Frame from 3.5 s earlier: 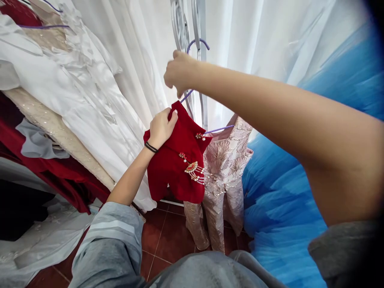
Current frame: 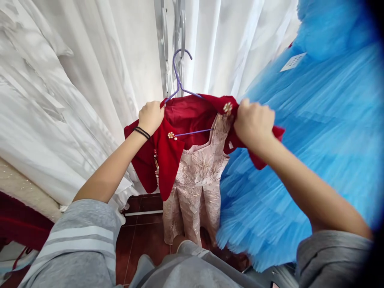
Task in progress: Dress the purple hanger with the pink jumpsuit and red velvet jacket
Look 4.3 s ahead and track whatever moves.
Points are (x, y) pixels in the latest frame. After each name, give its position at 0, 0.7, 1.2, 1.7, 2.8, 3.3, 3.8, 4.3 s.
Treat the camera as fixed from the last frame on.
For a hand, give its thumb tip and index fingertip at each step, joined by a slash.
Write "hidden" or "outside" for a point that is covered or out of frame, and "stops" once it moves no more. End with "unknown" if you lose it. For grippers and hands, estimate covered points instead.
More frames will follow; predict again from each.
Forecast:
purple hanger: (182, 102) (185, 103) (181, 101) (179, 92) stops
pink jumpsuit: (195, 180) (195, 180) (192, 177) (187, 198) (189, 187) stops
red velvet jacket: (171, 144) (172, 142) (170, 137) (188, 143) (185, 141) (178, 142) (174, 144) (174, 143)
left hand: (163, 106)/(160, 109) (164, 104)/(157, 107) (216, 127)/(209, 127) (196, 113)/(199, 117) (201, 122)/(194, 134) (157, 108)/(167, 105) (153, 100)/(154, 108) (168, 137)/(167, 140)
right hand: (243, 116)/(239, 110) (245, 111)/(246, 109) (233, 122)/(235, 118) (185, 145)/(194, 127) (236, 112)/(231, 106) (226, 106)/(224, 92) (203, 107)/(204, 102) (207, 154)/(205, 147)

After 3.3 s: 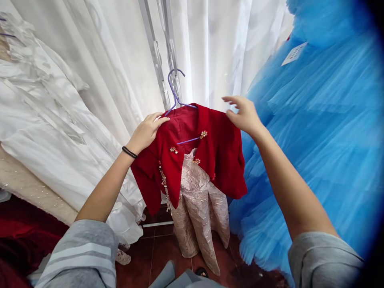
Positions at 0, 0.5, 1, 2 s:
left hand: (159, 124)/(169, 119) (155, 117)/(157, 123) (173, 148)/(173, 151) (173, 152)/(176, 143)
right hand: (225, 111)/(222, 98) (203, 116)/(204, 111) (214, 160)/(211, 153) (183, 196)/(184, 181)

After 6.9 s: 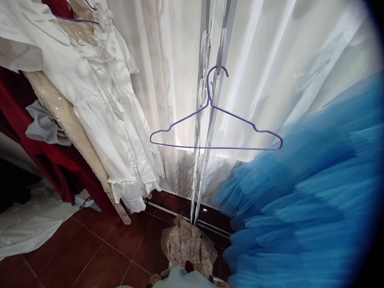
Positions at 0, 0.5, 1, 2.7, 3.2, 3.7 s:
purple hanger: (212, 122) (212, 122) (212, 122) (203, 122) (208, 125) (207, 122)
pink jumpsuit: hidden (196, 235) (228, 217) (201, 198) (185, 187) (185, 183)

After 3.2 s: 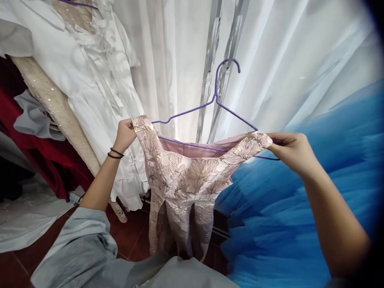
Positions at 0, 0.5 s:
left hand: (149, 126)/(146, 123) (162, 130)/(155, 132)
right hand: (255, 142)/(257, 144) (252, 145)/(247, 142)

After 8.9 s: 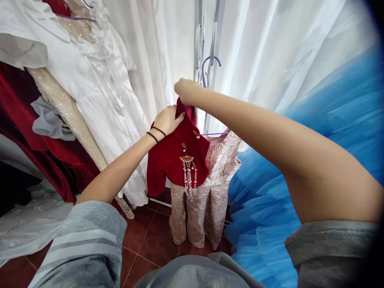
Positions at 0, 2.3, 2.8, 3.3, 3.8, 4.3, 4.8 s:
red velvet jacket: (177, 152) (177, 151) (201, 140) (202, 143) stops
left hand: (182, 113)/(177, 113) (183, 112)/(175, 115) (187, 114)/(178, 118) (196, 131)/(204, 117) (192, 139)/(202, 138) (202, 126)/(202, 124) (201, 130)/(202, 126)
right hand: (187, 102)/(179, 101) (238, 128)/(232, 128) (293, 99)/(293, 109) (213, 133)/(212, 137) (210, 144)/(213, 135) (217, 128)/(214, 126) (206, 132)/(203, 127)

